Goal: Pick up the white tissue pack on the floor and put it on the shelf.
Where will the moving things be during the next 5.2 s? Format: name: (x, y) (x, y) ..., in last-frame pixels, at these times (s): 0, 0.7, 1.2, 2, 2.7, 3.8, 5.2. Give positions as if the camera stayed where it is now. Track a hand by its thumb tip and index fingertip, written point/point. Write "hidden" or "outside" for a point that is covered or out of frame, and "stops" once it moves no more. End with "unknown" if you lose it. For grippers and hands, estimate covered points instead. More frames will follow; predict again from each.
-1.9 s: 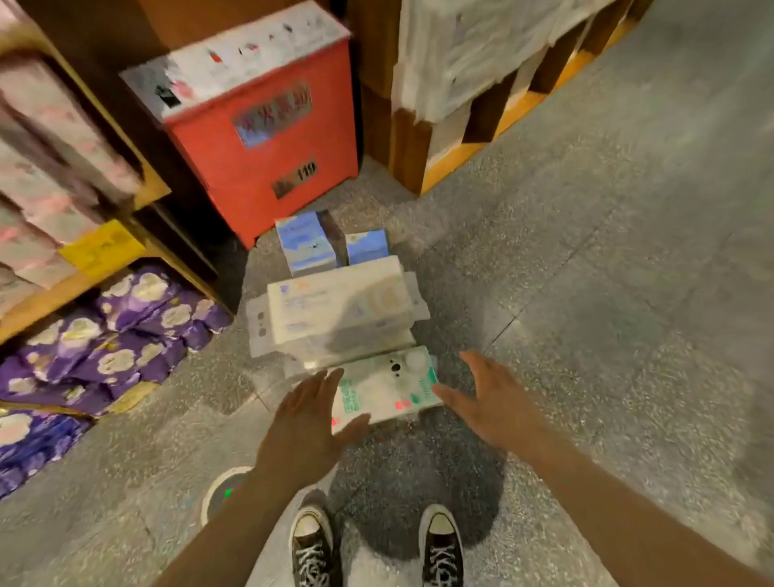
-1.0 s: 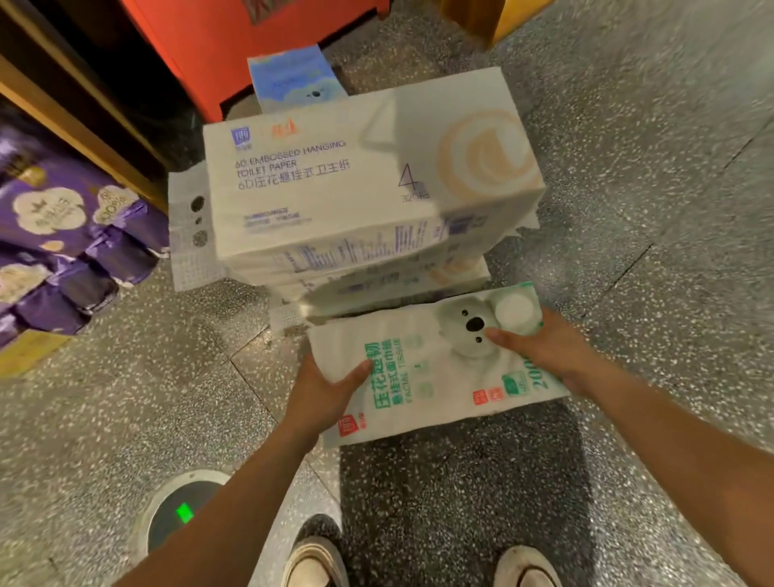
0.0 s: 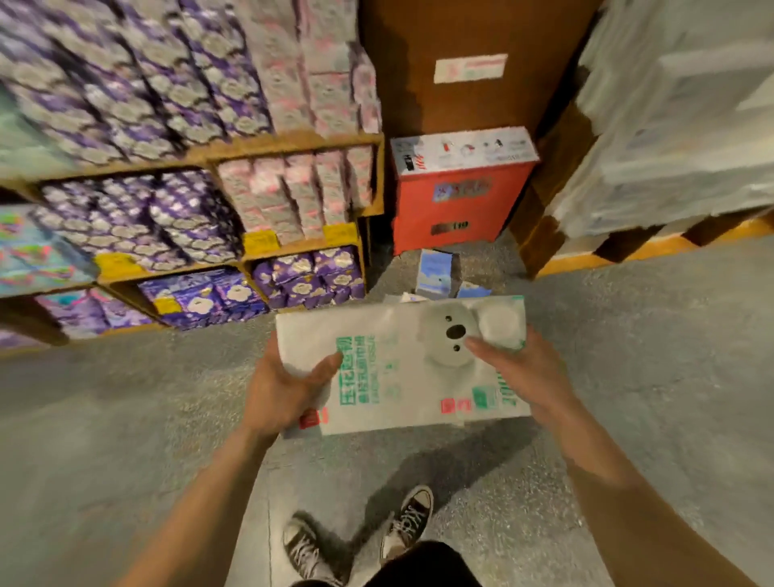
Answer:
white koala facial tissue pack: (405, 364) outside hidden hidden hidden hidden hidden
left hand: (340, 358)/(325, 339) outside unknown
right hand: (468, 345)/(479, 329) outside unknown

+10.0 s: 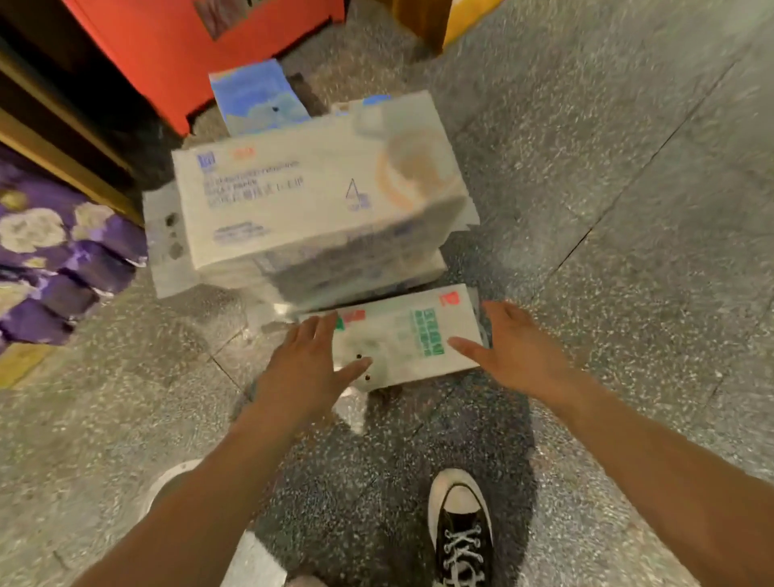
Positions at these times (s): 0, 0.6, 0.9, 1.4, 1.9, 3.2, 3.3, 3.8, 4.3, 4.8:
white koala facial tissue pack: (397, 339) (391, 340) (393, 344) (199, 336) hidden hidden hidden hidden hidden hidden
left hand: (369, 356)/(332, 307) (345, 329)/(322, 335) (335, 343)/(318, 347) unknown
right hand: (452, 340)/(482, 305) (430, 325)/(441, 321) (440, 318)/(456, 310) unknown

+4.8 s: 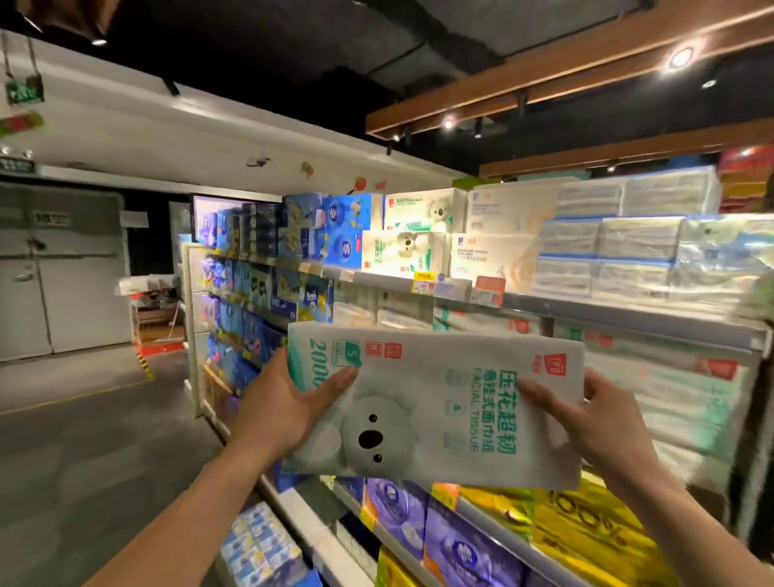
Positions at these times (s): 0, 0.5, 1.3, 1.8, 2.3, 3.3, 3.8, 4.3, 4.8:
white koala facial tissue pack: (433, 405) (376, 281) (370, 207) (397, 208) (401, 212) (338, 220) hidden hidden hidden
left hand: (356, 370)/(324, 357) (335, 267)/(318, 265) (354, 202)/(348, 198) (381, 206)/(374, 198) (385, 217)/(376, 193) (349, 295)/(376, 278) (353, 395)/(425, 380) unknown
right hand: (520, 389)/(529, 383) (422, 269)/(434, 267) (400, 194)/(408, 195) (421, 194)/(434, 192) (420, 204)/(437, 198) (362, 298)/(394, 293) (360, 421)/(421, 432) unknown

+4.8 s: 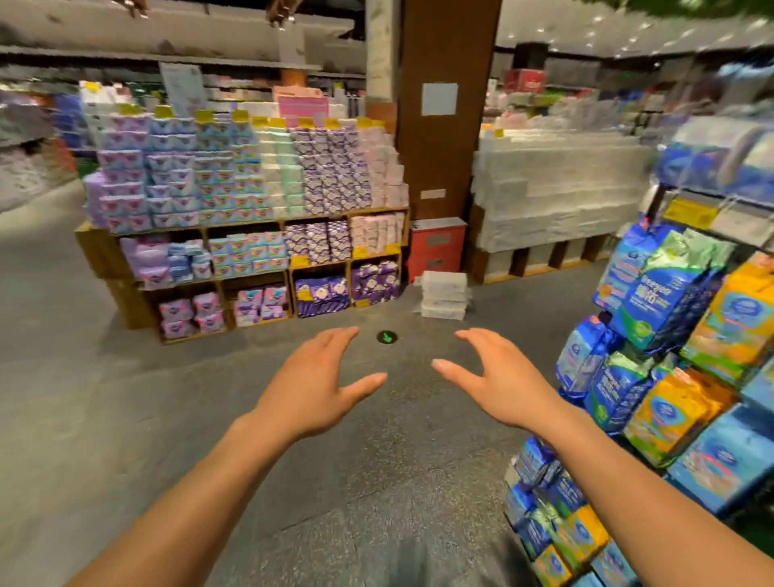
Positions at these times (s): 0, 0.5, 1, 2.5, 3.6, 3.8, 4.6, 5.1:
white toilet paper pack with orange swirl: (444, 282) (444, 282) (444, 282) (444, 282) (444, 272) (445, 248) (419, 178) (366, 181)
left hand: (387, 374)/(359, 321) (453, 268)/(438, 250) (447, 225)/(436, 219) (443, 215)/(436, 213) (434, 267)/(427, 268) (435, 244)/(426, 245) (407, 177)/(397, 179) (357, 180)/(346, 182)
right hand: (435, 362)/(454, 330) (484, 263)/(499, 260) (468, 222)/(478, 221) (462, 216)/(471, 219) (455, 267)/(460, 271) (455, 242)/(460, 247) (424, 174)/(424, 176) (367, 170)/(361, 176)

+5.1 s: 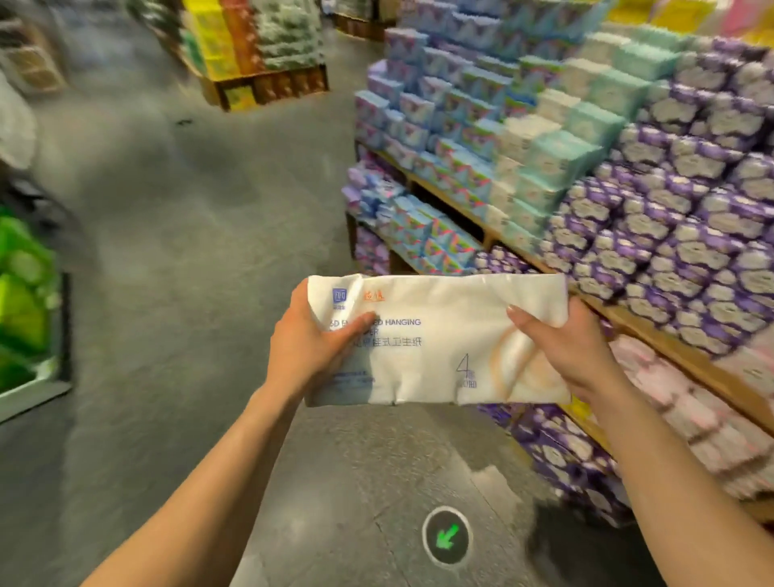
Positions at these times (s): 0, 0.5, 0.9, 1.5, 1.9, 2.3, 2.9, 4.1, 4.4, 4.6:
white toilet paper pack with orange swirl: (438, 339) (113, 269) outside outside hidden hidden hidden outside outside outside
left hand: (373, 315)/(335, 290) (12, 267)/outside outside unknown
right hand: (506, 309)/(524, 302) (160, 222)/(177, 215) outside outside unknown

